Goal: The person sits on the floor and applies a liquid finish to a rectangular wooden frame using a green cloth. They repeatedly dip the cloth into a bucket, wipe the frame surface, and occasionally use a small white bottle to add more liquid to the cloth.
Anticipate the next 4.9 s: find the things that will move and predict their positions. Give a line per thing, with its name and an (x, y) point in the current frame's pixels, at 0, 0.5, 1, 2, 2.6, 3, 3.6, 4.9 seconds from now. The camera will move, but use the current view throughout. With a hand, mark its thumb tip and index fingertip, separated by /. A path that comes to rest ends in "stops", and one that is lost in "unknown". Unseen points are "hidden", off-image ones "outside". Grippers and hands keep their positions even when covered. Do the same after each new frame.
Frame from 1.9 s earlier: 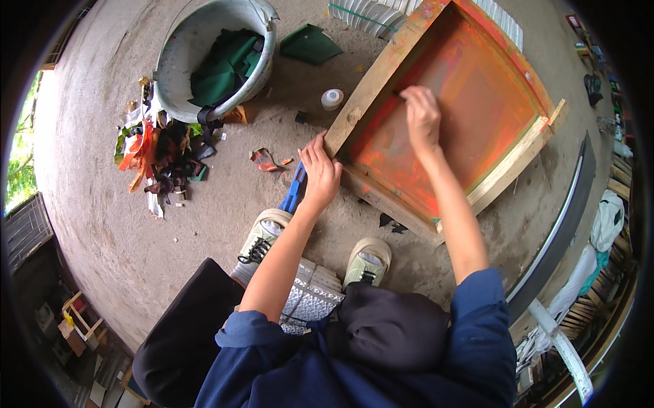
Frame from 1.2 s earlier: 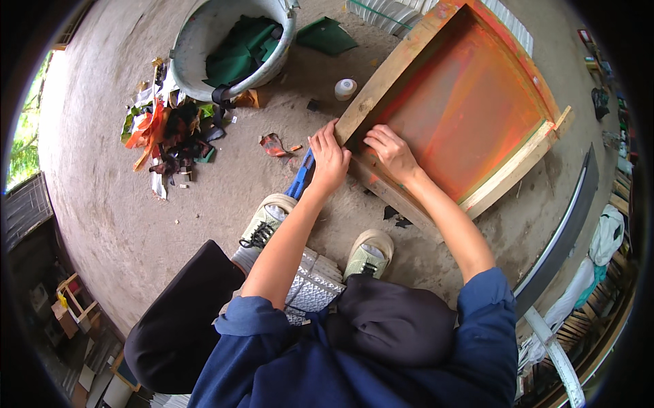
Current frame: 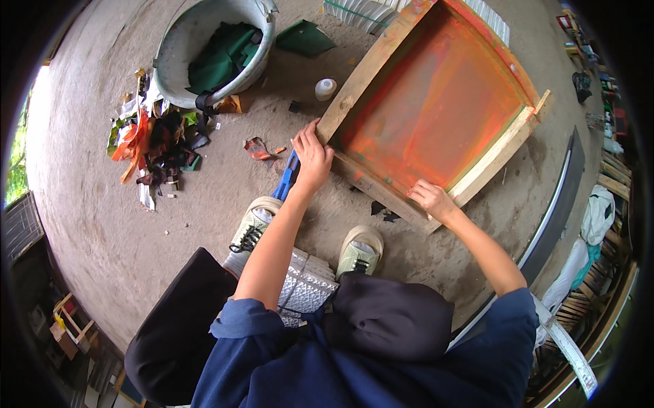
small dark stained rag: (412, 194) (403, 186) (392, 177) (407, 191) (432, 193) (426, 197) (389, 135) (424, 120)
left hand: (325, 148)/(316, 120) (324, 149)/(315, 121) (326, 147)/(316, 118) (325, 153)/(317, 123) (330, 149)/(309, 123) (324, 149)/(309, 124) (327, 146)/(304, 118) (390, 96)/(407, 101)
right hand: (418, 197)/(412, 193) (371, 155)/(366, 147) (401, 173)/(394, 167) (415, 202)/(409, 195) (440, 196)/(438, 189) (431, 205)/(432, 197) (392, 137)/(395, 137) (491, 117)/(444, 108)

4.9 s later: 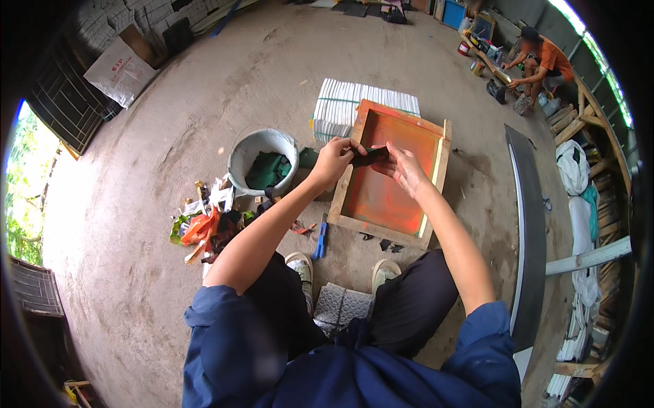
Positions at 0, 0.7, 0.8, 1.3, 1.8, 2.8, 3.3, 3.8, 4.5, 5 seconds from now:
small dark stained rag: (370, 156) (221, 201) hidden hidden hidden hidden hidden hidden hidden hidden
blue utility knife: (321, 238) (321, 238) (321, 238) (321, 238) (321, 238) (321, 238) (321, 238) (321, 238) (313, 223) (321, 150)
larger green cloth piece: hidden hidden hidden hidden hidden (349, 175) (331, 153) (283, 215) (253, 184) (298, 178)
left hand: (357, 152)/(363, 153) (227, 207)/(221, 197) (221, 219)/(212, 210) (261, 205)/(250, 202) (270, 185)/(274, 177) (350, 165)/(350, 158) (333, 145)/(325, 144) (284, 200)/(284, 191) (253, 188)/(255, 169) (293, 186)/(303, 163)
right hand: (388, 143)/(375, 151) (309, 188)/(311, 185) (303, 194)/(304, 190) (338, 163)/(343, 170) (338, 177)/(339, 176) (360, 178)/(361, 152) (374, 158)/(370, 157) (335, 204)/(336, 206) (318, 233)/(324, 224) (314, 144)/(317, 150)

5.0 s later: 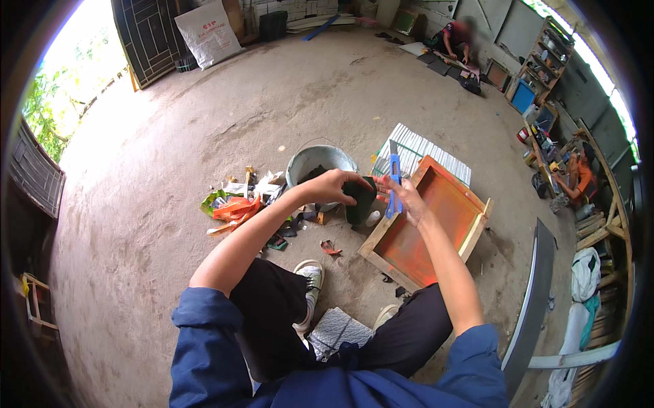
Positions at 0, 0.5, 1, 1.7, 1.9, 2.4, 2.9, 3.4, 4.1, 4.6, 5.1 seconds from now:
blue utility knife: (394, 184) (424, 185) (402, 177) (365, 187) (361, 185) (361, 200) (370, 223) (357, 271) stops
small white bottle: (373, 218) (373, 218) (373, 218) (373, 218) (373, 218) (373, 218) (373, 218) (373, 218) (373, 218) (375, 217) (394, 189)
larger green cloth piece: (359, 200) (385, 191) (365, 166) (351, 183) (352, 185) (368, 191) (328, 179) (328, 192) (316, 191) hidden hidden
small green cloth square: hidden hidden hidden hidden hidden hidden hidden hidden (401, 223) (408, 243) (430, 236)
left hand: (352, 205)/(368, 188) (375, 187)/(370, 175) (359, 178)/(370, 164) (348, 182)/(361, 169) (347, 184)/(362, 171) (355, 197)/(373, 181) (324, 185)/(337, 163) (327, 205)/(340, 186) (316, 193)/(319, 187) (371, 226)/(375, 212) (398, 198)/(391, 187)
right hand: (385, 176)/(382, 182) (400, 186)/(412, 188) (399, 185)/(402, 190) (369, 198)/(379, 199) (365, 197)/(373, 200) (367, 209)/(372, 217) (371, 231)/(378, 231) (351, 242)/(354, 245) (404, 213)/(401, 214) (408, 237)/(407, 236) (432, 232)/(432, 228)

